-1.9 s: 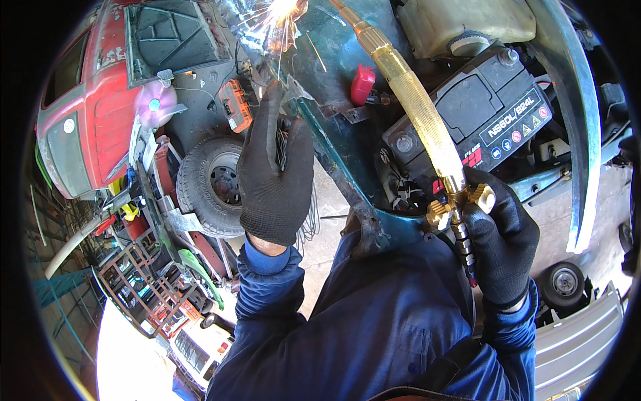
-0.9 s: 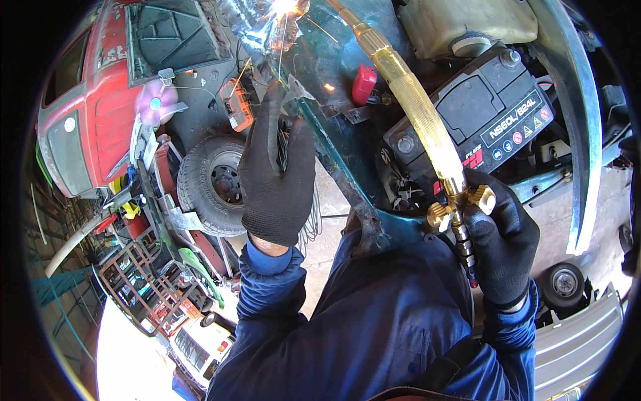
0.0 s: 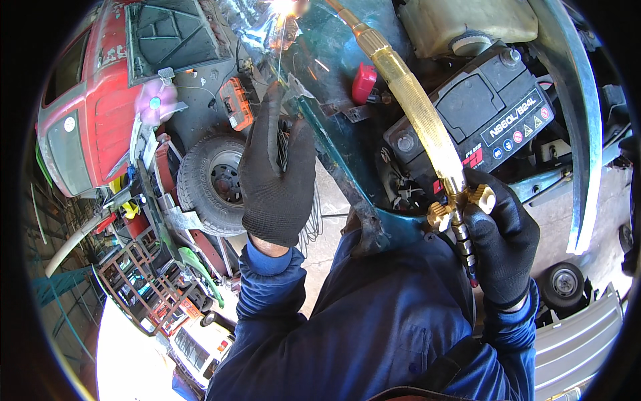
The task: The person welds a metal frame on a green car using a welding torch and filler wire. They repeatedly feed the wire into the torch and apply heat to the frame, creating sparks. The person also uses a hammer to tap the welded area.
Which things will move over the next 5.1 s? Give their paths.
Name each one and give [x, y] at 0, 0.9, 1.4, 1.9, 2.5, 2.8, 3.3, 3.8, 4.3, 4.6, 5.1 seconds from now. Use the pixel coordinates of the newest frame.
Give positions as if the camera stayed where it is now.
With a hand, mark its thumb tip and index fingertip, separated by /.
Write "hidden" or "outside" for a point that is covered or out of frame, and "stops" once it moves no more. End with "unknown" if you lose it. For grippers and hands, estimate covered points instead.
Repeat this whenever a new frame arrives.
brass welding torch: [423, 114] [429, 125] [497, 100] [471, 91] [437, 106] [435, 105] stops
coil of filler wire: [283, 152] [286, 170] [307, 248] [300, 220] [313, 218] [313, 215] [312, 210] stops
left hand: [303, 126]/[276, 88] [302, 147]/[278, 104] [244, 180]/[269, 136] [290, 176]/[266, 122] [304, 153]/[282, 107] [299, 147]/[279, 101] [302, 143]/[281, 99] [301, 142]/[281, 96] [306, 140]/[276, 96] [303, 139]/[275, 91] [303, 141]/[274, 97]
right hand: [468, 212]/[471, 177] [482, 226]/[481, 192] [549, 238]/[527, 189] [535, 234]/[513, 185] [497, 209]/[488, 180] [496, 204]/[485, 177] [497, 196]/[484, 164] [490, 197]/[482, 164] [494, 190]/[483, 163] [489, 197]/[482, 165] [489, 198]/[482, 165]

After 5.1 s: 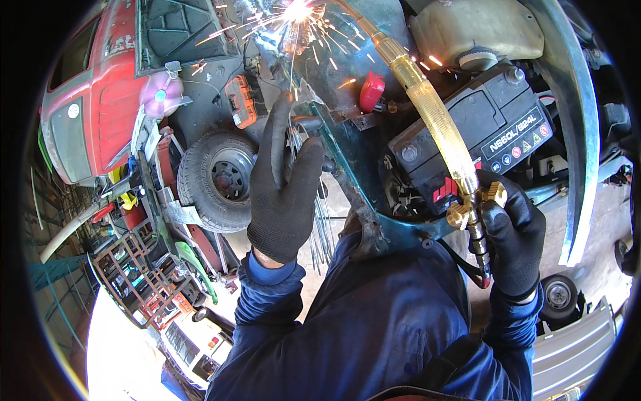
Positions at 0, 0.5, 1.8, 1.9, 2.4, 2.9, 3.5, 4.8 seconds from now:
brass welding torch: [436, 117] [436, 118] [435, 121] [436, 121] [437, 120] [436, 121] [436, 121] [285, 169]
coil of filler wire: [317, 212] [318, 211] [318, 211] [318, 211] [318, 210] [318, 210] [319, 210] [314, 243]
left hand: [312, 145]/[286, 101] [312, 147]/[287, 101] [312, 145]/[287, 102] [309, 144]/[286, 100] [312, 143]/[286, 102] [313, 144]/[286, 103] [310, 144]/[286, 104] [283, 182]/[296, 144]
right hand: [485, 209]/[480, 177] [486, 208]/[480, 178] [486, 208]/[479, 178] [486, 209]/[480, 178] [485, 209]/[480, 177] [485, 209]/[479, 177] [486, 209]/[480, 177] [379, 259]/[375, 206]

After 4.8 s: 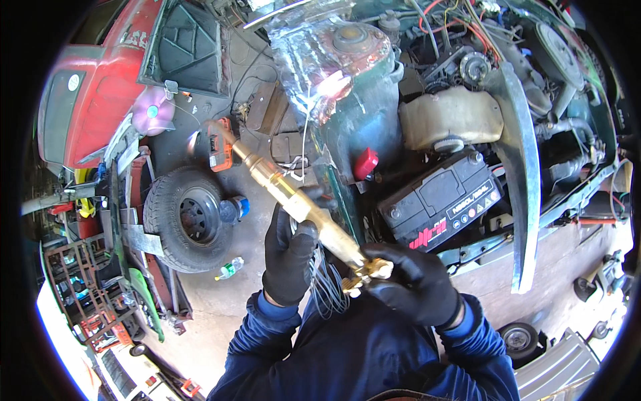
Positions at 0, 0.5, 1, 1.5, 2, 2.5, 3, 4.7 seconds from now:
brass welding torch: [306, 213] [260, 235] [248, 228] [223, 208] [218, 213] [192, 178] [177, 154] [190, 120]
coil of filler wire: [322, 276] [288, 288] [259, 278] [238, 264] [225, 259] [201, 225] [183, 191] [192, 160]
metal hammer: [278, 12] [278, 12] [278, 12] [278, 12] [278, 12] [278, 12] [278, 12] [298, 148]
left hand: [307, 222]/[313, 195] [248, 234]/[269, 224] [239, 228]/[258, 217] [209, 207]/[227, 196] [202, 203]/[221, 197] [183, 177]/[196, 172] [172, 154]/[182, 151] [181, 112]/[191, 117]
right hand: [374, 289]/[373, 248] [345, 195]/[339, 154] [293, 169]/[328, 128] [329, 301]/[346, 273] [325, 372]/[340, 366] [249, 305]/[254, 287] [245, 42]/[251, 45] [272, 180]/[311, 168]

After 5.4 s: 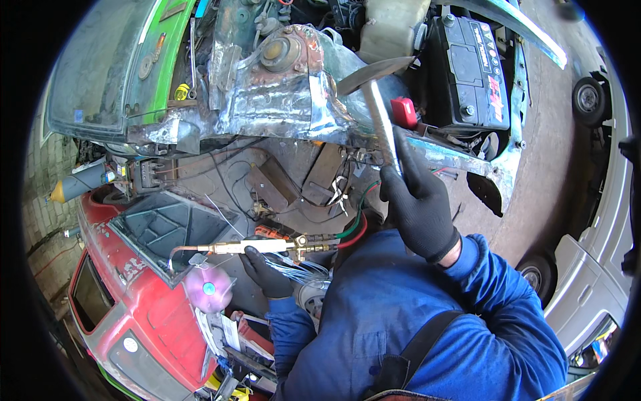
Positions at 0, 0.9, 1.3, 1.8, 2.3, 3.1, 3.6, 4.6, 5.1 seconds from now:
brass welding torch: [254, 247] [254, 243] [255, 242] [258, 240] [269, 247] [319, 293] [371, 302] [602, 143] hidden
coil of filler wire: [296, 271] [296, 268] [297, 267] [296, 264] [311, 268] [363, 307] [415, 318] [542, 268] [510, 253]
metal hammer: [382, 125] [372, 131] [373, 123] [357, 129] [483, 70] [500, 85] stops
left hand: [245, 249]/[255, 241] [243, 246]/[250, 235] [245, 245]/[253, 233] [245, 243]/[251, 233] [256, 254]/[256, 243] [317, 305]/[301, 283] [354, 323]/[356, 291] [537, 253]/[519, 220] [510, 238]/[458, 215]
right hand: [385, 176]/[394, 137] [377, 180]/[387, 141] [375, 172]/[386, 135] [367, 184]/[377, 140] [508, 115]/[503, 80] [504, 225]/[517, 199] [475, 334]/[465, 287] [630, 200]/[609, 156] unknown

